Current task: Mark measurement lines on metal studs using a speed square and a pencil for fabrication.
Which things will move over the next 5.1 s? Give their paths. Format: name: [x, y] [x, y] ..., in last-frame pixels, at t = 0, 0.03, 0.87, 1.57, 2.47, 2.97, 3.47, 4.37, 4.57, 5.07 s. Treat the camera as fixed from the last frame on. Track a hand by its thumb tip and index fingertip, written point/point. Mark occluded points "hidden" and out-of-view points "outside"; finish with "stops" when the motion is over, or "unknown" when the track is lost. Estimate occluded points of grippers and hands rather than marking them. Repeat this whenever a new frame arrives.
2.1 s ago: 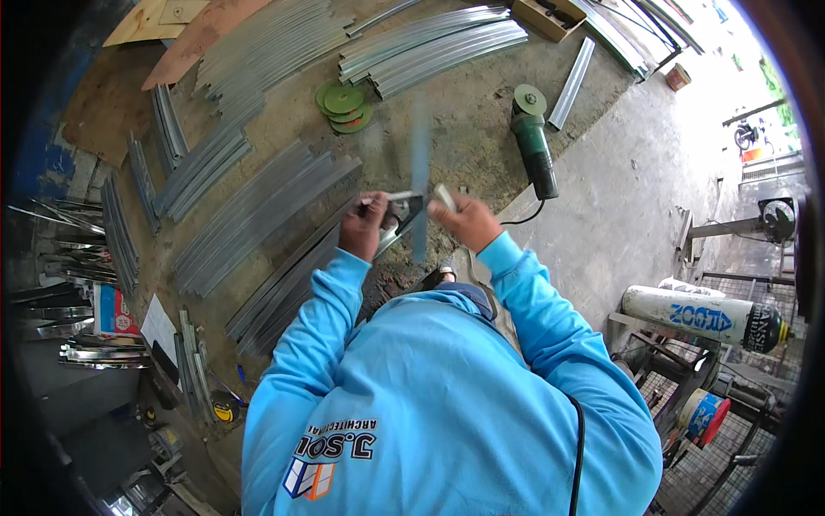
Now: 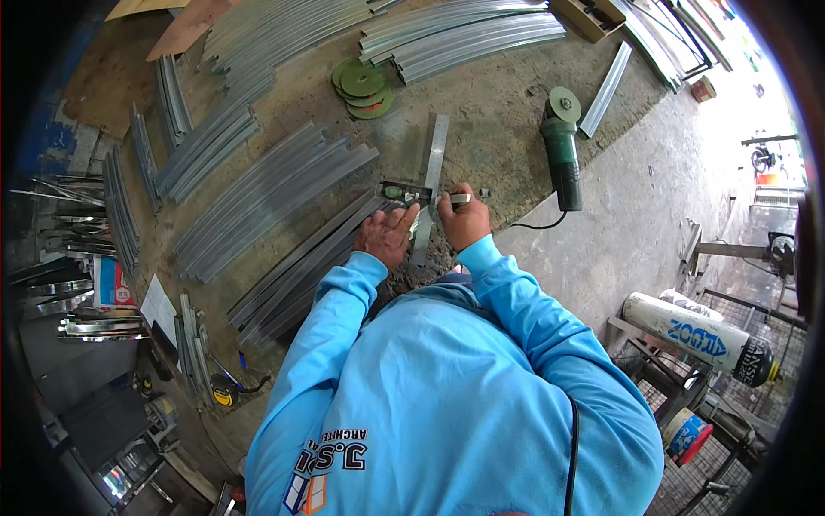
combination square with steel blade: [427, 195] [427, 195] [442, 168] [468, 166] [413, 198] [378, 199] [409, 242] [398, 232] stops
small white marking tool: [458, 199] [456, 198] [470, 196] [492, 196] [447, 213] [406, 217] [444, 261] [451, 222] [427, 203] [428, 220]
single galvanized metal stud: hidden hidden [302, 260] [311, 234] [297, 218] stops
left hand: [405, 236]/[416, 206] [405, 235]/[417, 206] [380, 244]/[374, 218] [322, 234]/[313, 222] [390, 249]/[368, 230] [386, 240]/[370, 208] [388, 266]/[387, 225] [382, 251]/[393, 213] [384, 251]/[397, 213] [386, 254]/[400, 216]
right hand: [443, 197]/[451, 197] [442, 196]/[450, 196] [450, 211]/[452, 213] [482, 203]/[484, 204] [439, 223]/[434, 220] [398, 231]/[395, 228] [437, 271]/[434, 262] [439, 221]/[437, 218] [414, 206]/[415, 200] [422, 232]/[435, 237]

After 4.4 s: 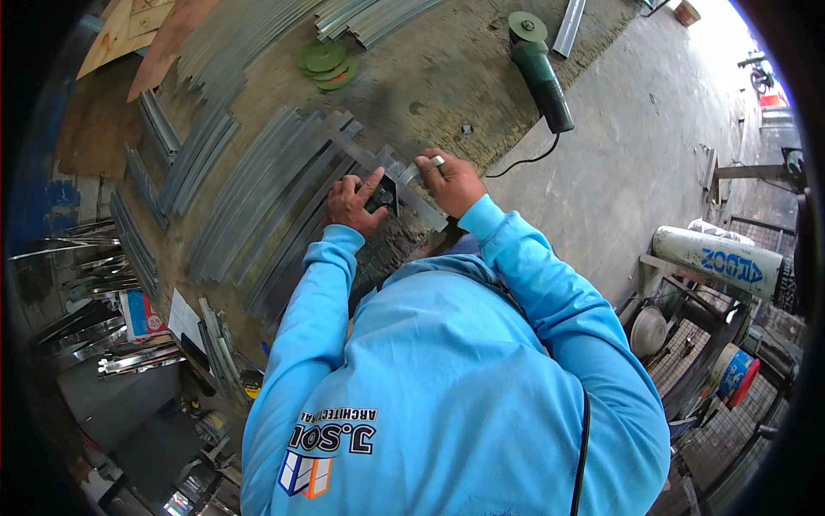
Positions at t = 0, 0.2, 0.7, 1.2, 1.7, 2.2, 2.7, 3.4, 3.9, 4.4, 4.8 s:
combination square with steel blade: [391, 188] [391, 184] [390, 184] [414, 154] [425, 154] [394, 165] [392, 166] [394, 164] [397, 163] [399, 162] [475, 136]
small white marking tool: [434, 161] [407, 149] [416, 169] [442, 149] [454, 177] [409, 195] [424, 203] [429, 179] [416, 155] [421, 203] [503, 175]
left hand: [379, 211]/[380, 169] [381, 211]/[383, 169] [383, 213]/[386, 170] [369, 209]/[352, 186] [400, 214]/[379, 193] [382, 197]/[382, 179] [385, 211]/[385, 178] [382, 210]/[387, 177] [384, 209]/[389, 176] [388, 206]/[387, 173] [349, 245]/[342, 225]
right hand: [420, 162]/[419, 161] [393, 154]/[395, 149] [411, 181]/[428, 185] [434, 165]/[440, 169] [445, 181]/[451, 186] [397, 199]/[405, 198] [411, 195]/[417, 213] [416, 177]/[422, 172] [404, 153]/[412, 156] [405, 205]/[418, 216] [490, 170]/[488, 174]

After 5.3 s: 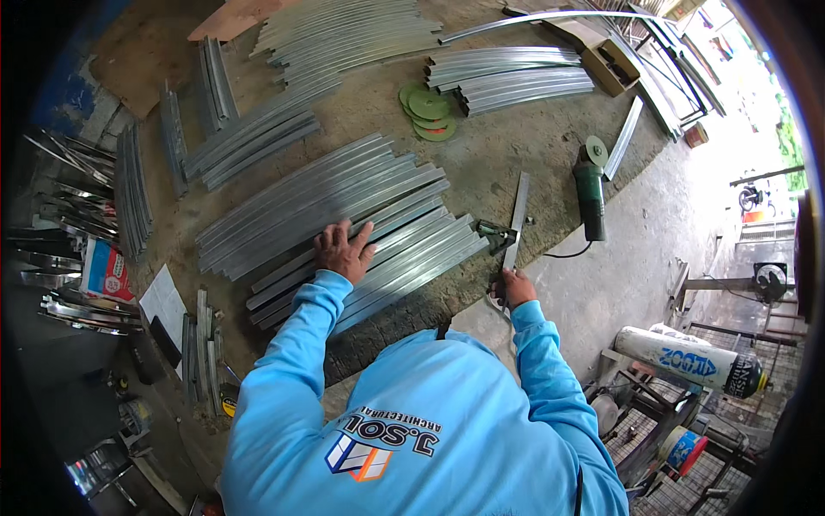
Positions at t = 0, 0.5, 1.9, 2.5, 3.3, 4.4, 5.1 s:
combination square with steel blade: [513, 235] [509, 237] [512, 235] [513, 235] [536, 243] [503, 256] [522, 257]
small white marking tool: hidden hidden hidden hidden [549, 284] hidden [535, 296]
bunch of galvanized metal studs: [333, 213] [333, 213] [359, 258] [360, 270] [360, 270] [360, 270] [346, 266]
left hand: [369, 245]/[369, 224] [378, 243]/[360, 226] [353, 279]/[352, 250] [336, 221]/[325, 201] [363, 211]/[353, 200] [320, 228]/[314, 205] [360, 294]/[348, 242]
right hand: [504, 266]/[501, 274] [502, 265]/[501, 275] [504, 266]/[501, 277] [505, 265]/[501, 275] [542, 277]/[533, 280] [501, 291]/[500, 291] [525, 288]/[518, 296]

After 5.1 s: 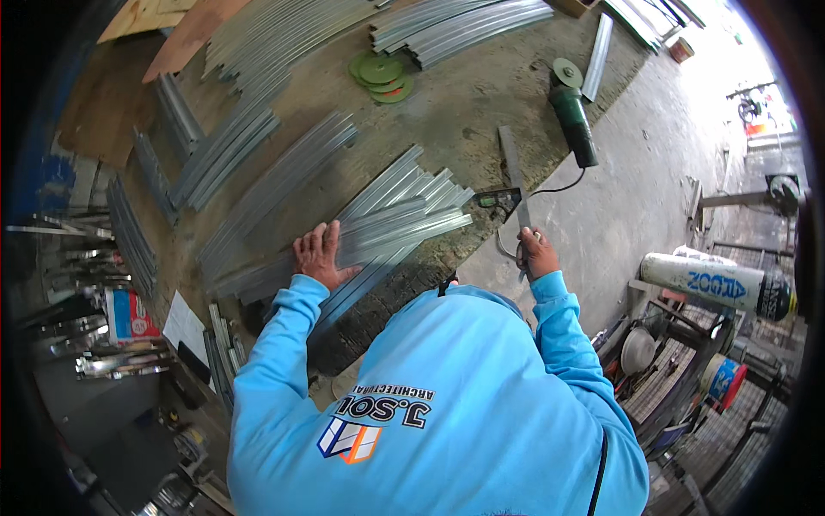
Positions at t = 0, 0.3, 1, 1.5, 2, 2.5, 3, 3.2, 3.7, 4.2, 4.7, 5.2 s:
combination square with steel blade: [516, 197] [521, 182] [504, 168] [518, 190] [491, 191] [470, 192] [458, 189] [457, 188] [468, 187] [449, 238] [478, 211] [457, 249]
small white marking tool: [538, 236] [536, 224] [529, 232] [524, 238] [505, 235] [489, 232] [479, 231] [477, 230] [492, 228] [493, 263] stops
bunch of galvanized metal studs: [346, 245] [346, 243] [350, 223] [350, 223] [351, 224] [343, 224] [337, 224] [338, 224] [342, 223] stops
left hand: [359, 269]/[335, 222] [367, 259]/[341, 220] [371, 249]/[367, 201] [417, 219]/[429, 197] [424, 221]/[436, 207] [432, 249]/[435, 209] [421, 245]/[430, 213] [421, 245]/[429, 215] [426, 245]/[432, 225] [426, 257]/[414, 224] [466, 237]/[473, 210] [422, 253]/[418, 214]
right hand: [524, 229]/[519, 238] [528, 218]/[520, 228] [506, 204]/[501, 210] [516, 224]/[506, 231] [494, 226]/[485, 231] [478, 227]/[470, 234] [467, 225]/[458, 231] [466, 225]/[458, 231] [478, 224]/[473, 226] [481, 265]/[479, 276] [501, 242]/[492, 241] [478, 268]/[478, 263]

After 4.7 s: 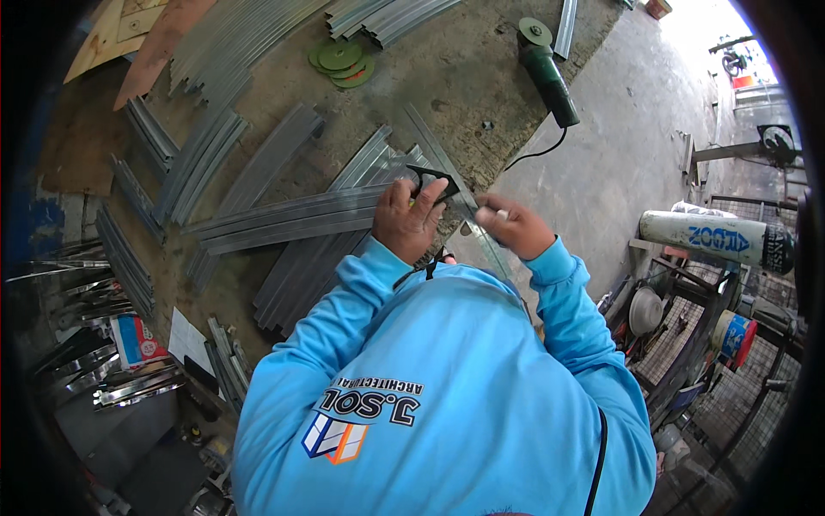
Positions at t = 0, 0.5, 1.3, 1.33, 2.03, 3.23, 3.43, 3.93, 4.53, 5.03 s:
combination square with steel blade: [451, 184] [440, 227] [433, 217] stops
small white marking tool: [477, 237] [476, 238] [464, 219] [464, 219] [463, 222] [439, 190] [443, 188] stops
left hand: [442, 214]/[444, 184] [403, 235]/[392, 196] [401, 225]/[391, 184] stops
right hand: [480, 214]/[472, 214] [464, 244]/[464, 239] [450, 226]/[458, 219] [450, 225]/[457, 218] [451, 229]/[446, 218] [427, 200]/[429, 198] [431, 198]/[433, 197] stops

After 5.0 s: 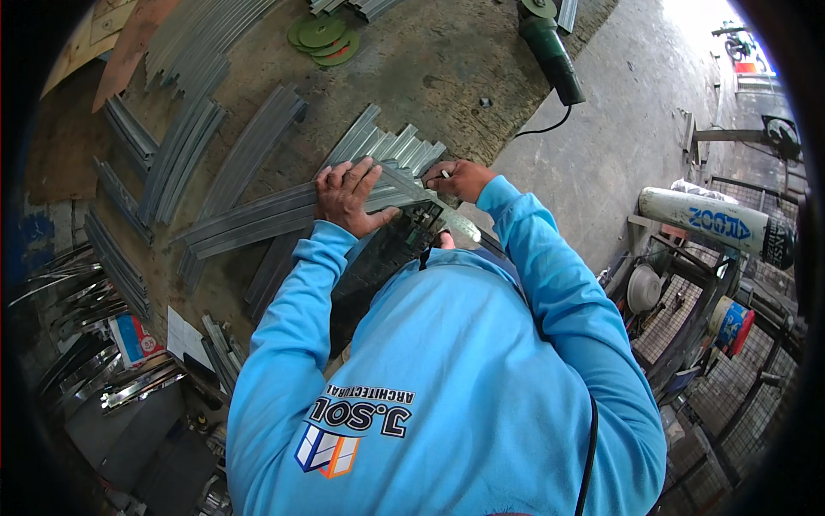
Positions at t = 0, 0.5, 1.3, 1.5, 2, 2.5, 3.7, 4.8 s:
small white marking tool: [442, 174] [439, 173] [459, 205] [458, 206] [458, 205] [460, 205] [430, 169] [430, 174]
right hand: [429, 185]/[423, 182] [426, 185]/[424, 183] [444, 214]/[443, 209] [443, 215]/[441, 206] [441, 215]/[437, 205] [443, 213]/[438, 204] [418, 176]/[418, 174] [419, 183]/[410, 178]

